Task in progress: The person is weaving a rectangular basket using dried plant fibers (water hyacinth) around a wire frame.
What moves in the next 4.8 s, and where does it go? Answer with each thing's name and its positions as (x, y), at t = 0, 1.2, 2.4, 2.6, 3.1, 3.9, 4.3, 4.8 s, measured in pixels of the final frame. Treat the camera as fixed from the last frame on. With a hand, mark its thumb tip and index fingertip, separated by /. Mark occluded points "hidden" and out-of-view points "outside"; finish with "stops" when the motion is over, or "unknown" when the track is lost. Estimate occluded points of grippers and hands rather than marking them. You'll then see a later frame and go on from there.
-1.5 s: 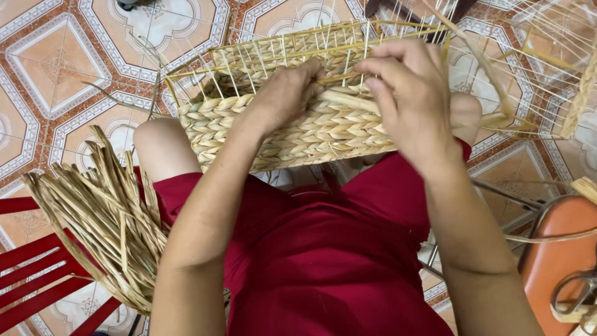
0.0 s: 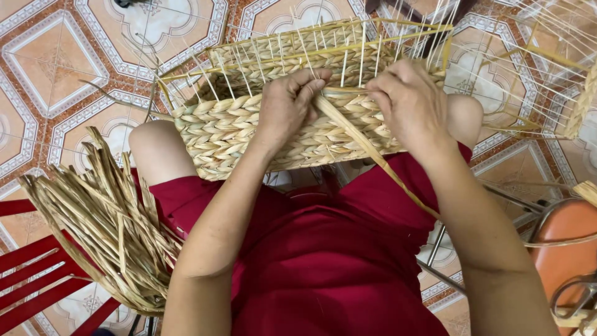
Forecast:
pale greenish tapered fiber strand: (375, 155) (419, 54) (363, 90) (379, 67) (364, 99) (383, 110) (384, 150) (323, 188)
short thin fiber strand: (347, 91) (366, 163) (362, 106) (361, 92) (363, 90) (366, 86) hidden hidden
left hand: (321, 81)/(329, 75) (325, 80)/(326, 82) (347, 91)/(352, 79) (352, 79)/(342, 82) (351, 76)/(348, 81) (319, 95)/(323, 70) (136, 171)/(131, 161) (114, 211)/(105, 217)
right hand: (367, 94)/(375, 90) (342, 100)/(341, 97) (365, 102)/(371, 94) (370, 92)/(375, 86) (371, 85)/(369, 84) (396, 91)/(416, 84) (443, 161)/(435, 166) (390, 198)/(378, 196)

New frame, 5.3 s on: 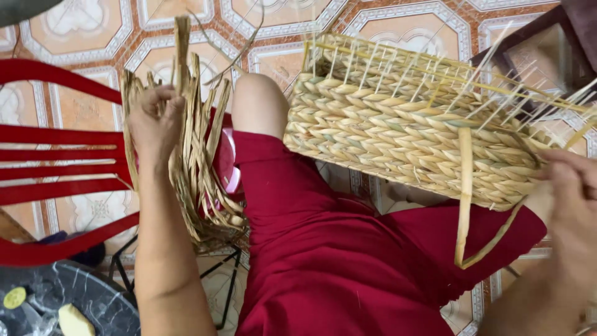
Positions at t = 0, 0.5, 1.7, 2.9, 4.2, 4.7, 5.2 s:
woven basket with wire frame: (424, 121) (424, 121) (411, 111) (409, 112) (409, 114) (413, 112) (405, 113)
pale greenish tapered fiber strand: (464, 205) (464, 205) (526, 200) (504, 166) (559, 136) (563, 134) hidden
broad tan fiber strand: (180, 65) (413, 150) (584, 173) (561, 156) (536, 182) (508, 151) (551, 136)
left hand: (163, 89)/(163, 91) (383, 170)/(384, 166) (487, 117)/(495, 107) (489, 110)/(494, 103) (499, 124)/(499, 131) (502, 110)/(490, 107) (512, 128)/(502, 127)
right hand: (559, 174)/(549, 166) (446, 142)/(446, 127) (502, 123)/(510, 116) (484, 182)/(489, 173) (564, 148)/(583, 142) (495, 168)/(533, 149) (554, 143)/(582, 132)

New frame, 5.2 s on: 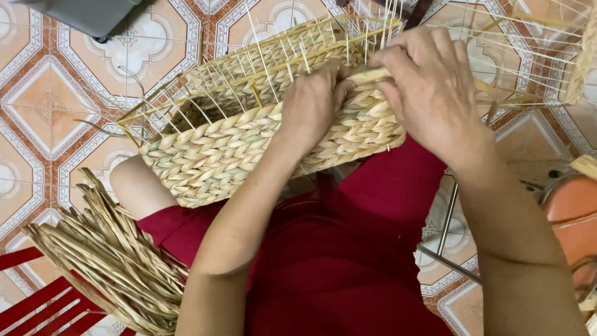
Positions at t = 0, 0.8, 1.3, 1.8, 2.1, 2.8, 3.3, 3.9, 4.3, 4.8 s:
pale greenish tapered fiber strand: hidden hidden (379, 100) (376, 92) (385, 35) (382, 69) (406, 72) (432, 69) (453, 67) (390, 87)
broad tan fiber strand: (373, 76) (370, 80) (368, 83) (374, 82) (370, 93) (382, 99) (385, 94) (399, 81) (420, 22) (424, 22)
left hand: (350, 82)/(345, 84) (346, 76)/(341, 75) (337, 64)/(348, 69) (357, 95)/(361, 60) (354, 75)/(345, 81) (358, 75)/(356, 77) (360, 67)/(364, 64) (388, 86)/(390, 81) (376, 63)/(365, 71) (372, 67)/(368, 69)
right hand: (369, 86)/(378, 67) (368, 94)/(365, 88) (383, 87)/(393, 79) (404, 102)/(406, 90) (383, 79)/(381, 76) (395, 67)/(394, 52) (424, 80)/(429, 79) (388, 87)/(391, 78) (539, 41)/(540, 25) (396, 42)/(393, 43)

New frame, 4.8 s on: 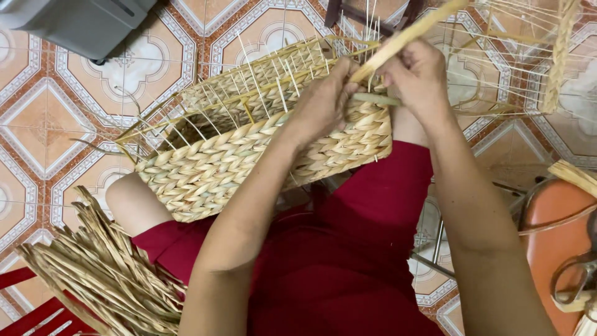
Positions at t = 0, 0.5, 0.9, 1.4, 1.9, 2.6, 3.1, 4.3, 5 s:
pale greenish tapered fiber strand: (378, 99) (408, 125) (411, 132) (409, 127) (399, 83) hidden hidden hidden (419, 2)
broad tan fiber strand: (406, 37) (387, 75) (386, 85) (393, 81) (402, 93) (356, 37) (336, 49) hidden hidden
left hand: (359, 80)/(355, 82) (371, 86)/(377, 83) (370, 73)/(378, 81) (370, 94)/(365, 38) (388, 93)/(376, 88) (373, 76)/(370, 77) (346, 78)/(352, 70) (386, 79)/(379, 65) (323, 25)/(312, 4)
right hand: (381, 56)/(378, 57) (399, 85)/(400, 62) (402, 92)/(404, 83) (410, 110)/(414, 109) (408, 74)/(414, 69) (381, 66)/(383, 44) (394, 62)/(389, 57) (389, 68)/(386, 62) (410, 59)/(416, 37)

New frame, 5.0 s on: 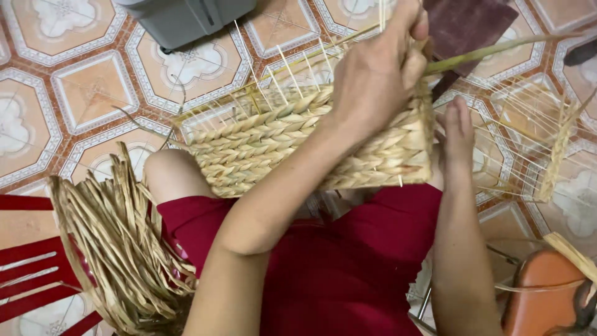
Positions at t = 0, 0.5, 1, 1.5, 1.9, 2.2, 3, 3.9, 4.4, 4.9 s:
woven basket with wire frame: (308, 126) (314, 124) (296, 153) (287, 161) (276, 160) (285, 154) (278, 151) (282, 149) (284, 149) (277, 155)
pale greenish tapered fiber strand: (494, 50) (352, 103) (275, 236) (278, 231) (265, 242) (265, 244) (257, 247) (235, 162) (272, 161) (278, 173)
broad tan fiber strand: hidden (291, 65) (294, 159) (295, 160) (283, 163) (285, 171) (294, 178) (247, 178) (285, 192) (281, 167)
left hand: (414, 49)/(415, 31) (214, 80)/(210, 84) (199, 173)/(197, 160) (212, 174)/(202, 164) (201, 178)/(196, 168) (199, 167)/(198, 162) (209, 163)/(219, 156) (230, 159)/(224, 154) (214, 158)/(217, 152) (246, 176)/(241, 163)
right hand: (449, 110)/(457, 96) (406, 134)/(426, 103) (369, 190)/(391, 165) (315, 214)/(308, 208) (228, 167)/(212, 147) (232, 157)/(229, 152) (249, 233)/(236, 227) (241, 178)/(227, 171) (299, 162)/(307, 156) (297, 182)/(290, 174)

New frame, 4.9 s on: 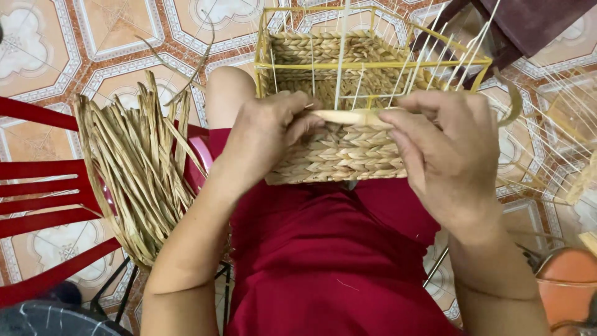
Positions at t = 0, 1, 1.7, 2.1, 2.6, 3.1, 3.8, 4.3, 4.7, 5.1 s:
pale greenish tapered fiber strand: (352, 125) (363, 152) (353, 135) (387, 101) (380, 105) (372, 114) (371, 125) (363, 132) (376, 161) (390, 145)
broad tan fiber strand: (359, 118) (401, 103) (420, 132) (476, 158) (384, 154) (386, 161) (438, 87) (438, 137) (400, 116) (389, 117)
left hand: (321, 121)/(320, 104) (317, 100)/(318, 100) (310, 112)/(312, 76) (328, 109)/(325, 102) (338, 104)/(339, 93) (309, 105)/(307, 95) (351, 109)/(343, 103) (343, 114)/(345, 107) (355, 113)/(351, 113) (358, 106)/(369, 95)
right hand: (384, 134)/(383, 122) (405, 116)/(409, 86) (383, 178)/(372, 158) (361, 108)/(354, 77) (387, 117)/(403, 102) (403, 132)/(422, 124) (398, 139)/(393, 126) (367, 106)/(371, 95) (389, 119)/(400, 97) (409, 123)/(425, 125)

